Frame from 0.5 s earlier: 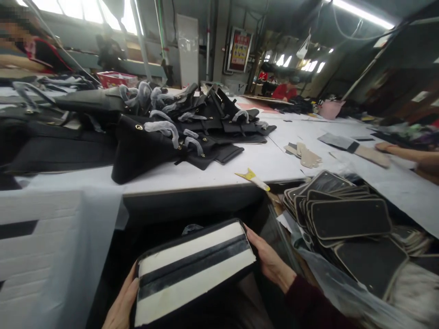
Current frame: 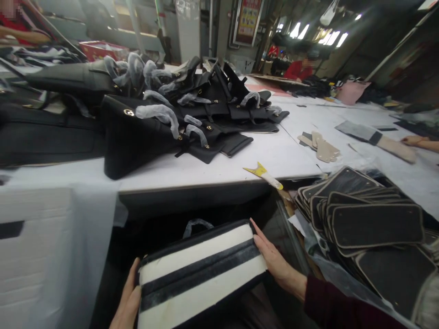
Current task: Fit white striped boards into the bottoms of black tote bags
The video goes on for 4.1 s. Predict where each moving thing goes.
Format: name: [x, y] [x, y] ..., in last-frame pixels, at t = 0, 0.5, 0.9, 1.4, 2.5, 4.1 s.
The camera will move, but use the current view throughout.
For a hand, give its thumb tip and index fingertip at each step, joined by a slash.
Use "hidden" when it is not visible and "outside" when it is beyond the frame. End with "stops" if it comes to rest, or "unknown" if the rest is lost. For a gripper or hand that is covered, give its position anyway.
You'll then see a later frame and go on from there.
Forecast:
black tote bag with white striped bottom board: [201, 274] [215, 269] [206, 275] [207, 283] [214, 272] [207, 284]
left hand: [143, 273]/[136, 254] [139, 285]/[135, 255] [158, 286]/[150, 256] [157, 291]/[149, 262] [140, 275]/[149, 255] outside/[110, 273]
right hand: [257, 235]/[252, 220] [254, 229]/[254, 211] [251, 237]/[248, 217] [255, 245]/[248, 228] [246, 225]/[241, 222] [290, 235]/[268, 220]

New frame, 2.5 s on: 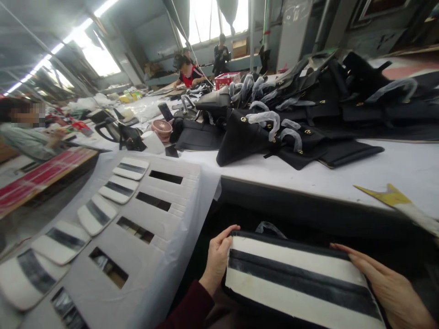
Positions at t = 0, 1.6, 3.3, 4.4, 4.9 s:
black tote bag with white striped bottom board: [295, 279] [291, 282] [281, 281] [298, 284] [300, 284]
left hand: [233, 237]/[238, 228] [209, 243]/[218, 225] [236, 293]/[226, 255] [225, 275]/[223, 249] [227, 251]/[229, 238]
right hand: [350, 256]/[339, 250] outside/[399, 272] outside/[389, 316] unknown

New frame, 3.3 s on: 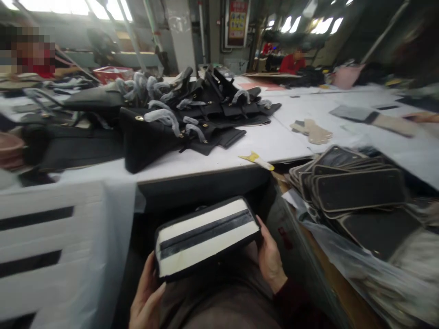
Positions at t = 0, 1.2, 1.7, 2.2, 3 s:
black tote bag with white striped bottom board: [206, 238] [216, 232] [219, 231] [208, 232] [215, 234]
left hand: [170, 273]/[157, 252] [159, 268]/[153, 249] [156, 247]/[159, 235] unknown

